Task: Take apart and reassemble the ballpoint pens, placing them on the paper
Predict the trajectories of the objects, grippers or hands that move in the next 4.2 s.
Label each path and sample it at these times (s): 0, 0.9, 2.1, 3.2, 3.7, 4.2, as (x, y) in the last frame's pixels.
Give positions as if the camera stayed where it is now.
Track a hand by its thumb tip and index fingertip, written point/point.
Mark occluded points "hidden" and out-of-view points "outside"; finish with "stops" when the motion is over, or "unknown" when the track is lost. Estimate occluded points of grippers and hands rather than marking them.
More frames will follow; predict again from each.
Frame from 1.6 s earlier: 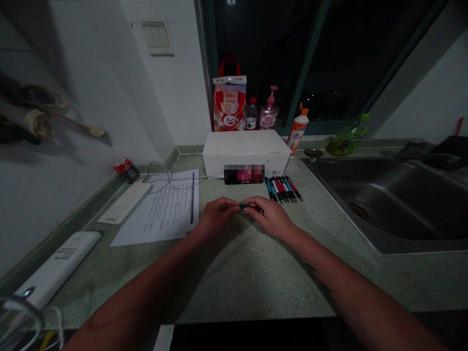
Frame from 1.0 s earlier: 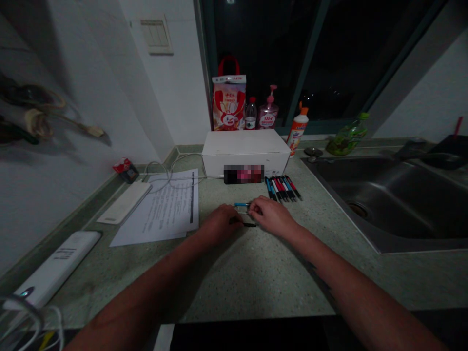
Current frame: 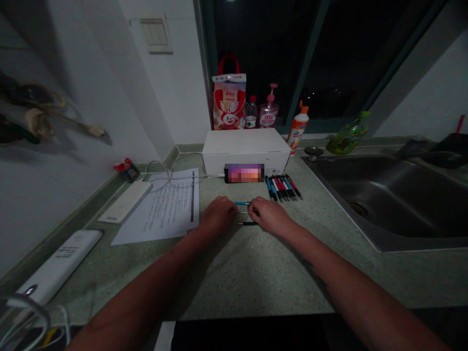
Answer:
blue ballpoint pen: (243, 204) (243, 206) (245, 208) (259, 195) (249, 203) (262, 195)
thin pen refill: (243, 212) (243, 212) hidden (241, 195) (237, 201) (254, 188)
left hand: (233, 211)/(236, 214) (230, 203)/(232, 205) (239, 210)/(240, 206) (226, 197)/(233, 198) (234, 201)/(235, 191) (243, 220)/(245, 220)
right hand: (251, 211)/(251, 214) (251, 207)/(250, 206) (245, 212)/(240, 207) (259, 197)/(257, 194) (251, 205)/(245, 202) (260, 195)/(253, 189)

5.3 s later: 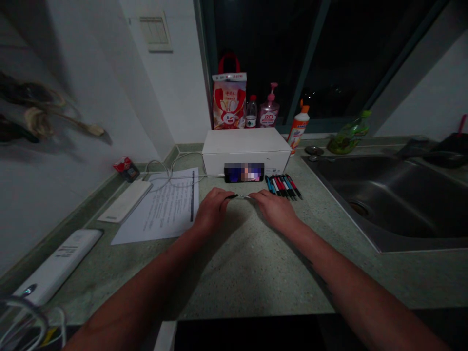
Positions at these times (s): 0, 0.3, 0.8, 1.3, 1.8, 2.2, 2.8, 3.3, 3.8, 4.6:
blue ballpoint pen: (252, 198) (250, 201) (247, 206) (246, 205) (245, 204) (244, 204) (244, 204) (244, 204) (255, 201) (254, 200)
black pen grip section: (233, 197) (236, 202) (239, 205) (240, 205) (240, 204) (239, 203) (238, 203) (239, 204) (248, 214) (247, 212)
left hand: (228, 198)/(235, 195) (230, 201)/(238, 200) (234, 206)/(236, 204) (235, 204)/(235, 205) (235, 204)/(235, 203) (234, 202)/(234, 202) (234, 204)/(234, 202) (233, 203)/(234, 203) (246, 223)/(244, 223) (244, 220)/(244, 221)
right hand: (259, 200)/(248, 196) (255, 203)/(245, 199) (248, 207)/(243, 206) (247, 206)/(242, 206) (248, 206)/(243, 205) (248, 205)/(243, 204) (248, 205)/(243, 204) (248, 205)/(244, 206) (255, 189)/(262, 180) (254, 191)/(259, 177)

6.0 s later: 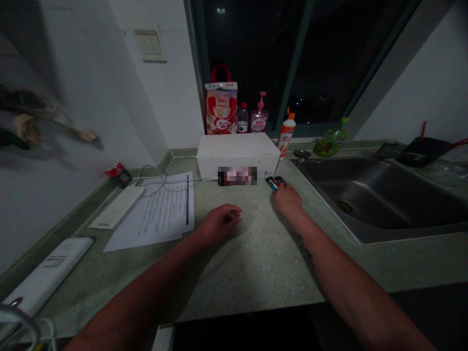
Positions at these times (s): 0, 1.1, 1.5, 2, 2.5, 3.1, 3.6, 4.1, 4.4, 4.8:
bunch of colored pens: (276, 183) (273, 175) (221, 199) (228, 202) (225, 201) (185, 189) (189, 196) (190, 198) (183, 202) (176, 209)
left hand: (237, 219)/(241, 214) (241, 214)/(238, 201) (238, 199)/(238, 197) (236, 206)/(233, 204) (233, 205)/(229, 201) (188, 197)/(180, 193) (193, 202)/(181, 198) (193, 203)/(185, 197) (195, 204)/(191, 203) (202, 206)/(198, 207)
right hand: (278, 191)/(281, 185) (274, 190)/(275, 184) (223, 219)/(220, 203) (229, 213)/(230, 192) (227, 214)/(228, 191) (225, 217)/(225, 198) (226, 218)/(226, 200) (226, 218)/(226, 200) (227, 217)/(225, 203) (229, 213)/(225, 202)

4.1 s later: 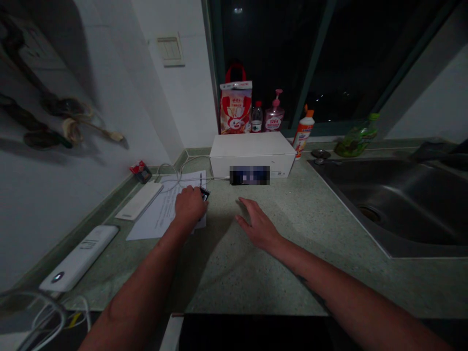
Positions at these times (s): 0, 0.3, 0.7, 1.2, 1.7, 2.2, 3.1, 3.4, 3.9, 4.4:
bunch of colored pens: (203, 195) (196, 199) (190, 205) stops
white ballpoint pen: hidden hidden (217, 201) (242, 208) (252, 204) (253, 204) (253, 207) (253, 207) (252, 208) (257, 204)
left hand: (206, 200)/(198, 194) (208, 201)/(204, 200) (213, 203)/(210, 204) (244, 210)/(246, 207) (240, 206)/(245, 207) (239, 206)/(243, 205) (241, 208)/(245, 206) (241, 208)/(244, 206) (241, 207)/(244, 206) (238, 206)/(242, 204)
right hand: (237, 216)/(237, 198) (237, 216)/(236, 201) (240, 212)/(236, 200) (246, 205)/(246, 207) (257, 203)/(261, 207) (256, 204)/(256, 207) (254, 208)/(252, 209) (254, 208)/(252, 210) (254, 208)/(253, 213) (259, 205)/(256, 204)

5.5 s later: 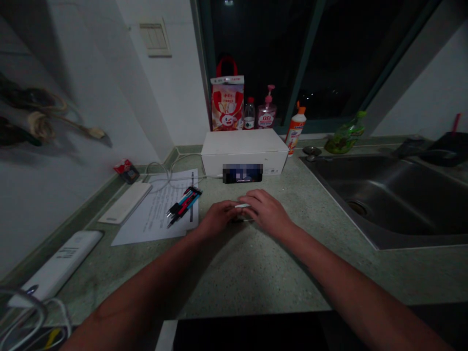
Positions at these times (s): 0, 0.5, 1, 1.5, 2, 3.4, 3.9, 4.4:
white ballpoint pen: (243, 206) (246, 202) (245, 203) (243, 204) (245, 203) (258, 188) (252, 199) (249, 198)
left hand: (242, 207)/(243, 214) (240, 207)/(244, 211) (235, 202)/(237, 200) (238, 204)/(239, 203) (238, 204)/(240, 203) (218, 245)/(220, 249) (244, 207)/(244, 207) (243, 214)/(242, 212)
right hand: (244, 208)/(237, 202) (250, 200)/(244, 194) (250, 205)/(245, 204) (248, 203)/(241, 201) (246, 204)/(243, 201) (256, 192)/(254, 191) (253, 200)/(250, 198) (254, 199)/(252, 198)

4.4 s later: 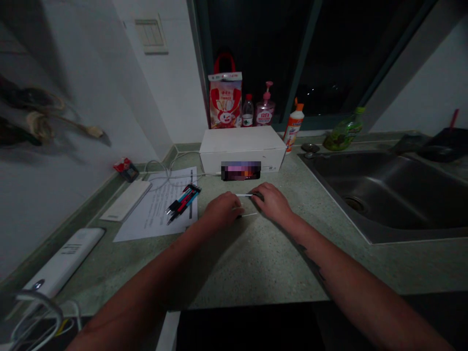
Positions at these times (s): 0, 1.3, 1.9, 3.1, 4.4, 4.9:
black pen grip section: (238, 216) (229, 205) (239, 204) (242, 201) (246, 210) (246, 200)
thin pen refill: (250, 214) (247, 209) hidden (242, 209) stops
left hand: (241, 211)/(241, 209) (232, 205)/(233, 207) (246, 208)/(241, 200) (238, 201)/(239, 203) (230, 203)/(233, 204) (240, 203)/(240, 202)
right hand: (252, 196)/(250, 195) (258, 207)/(255, 210) (244, 209)/(240, 208) (246, 200)/(244, 202) (246, 214)/(245, 212) (248, 204)/(247, 203)

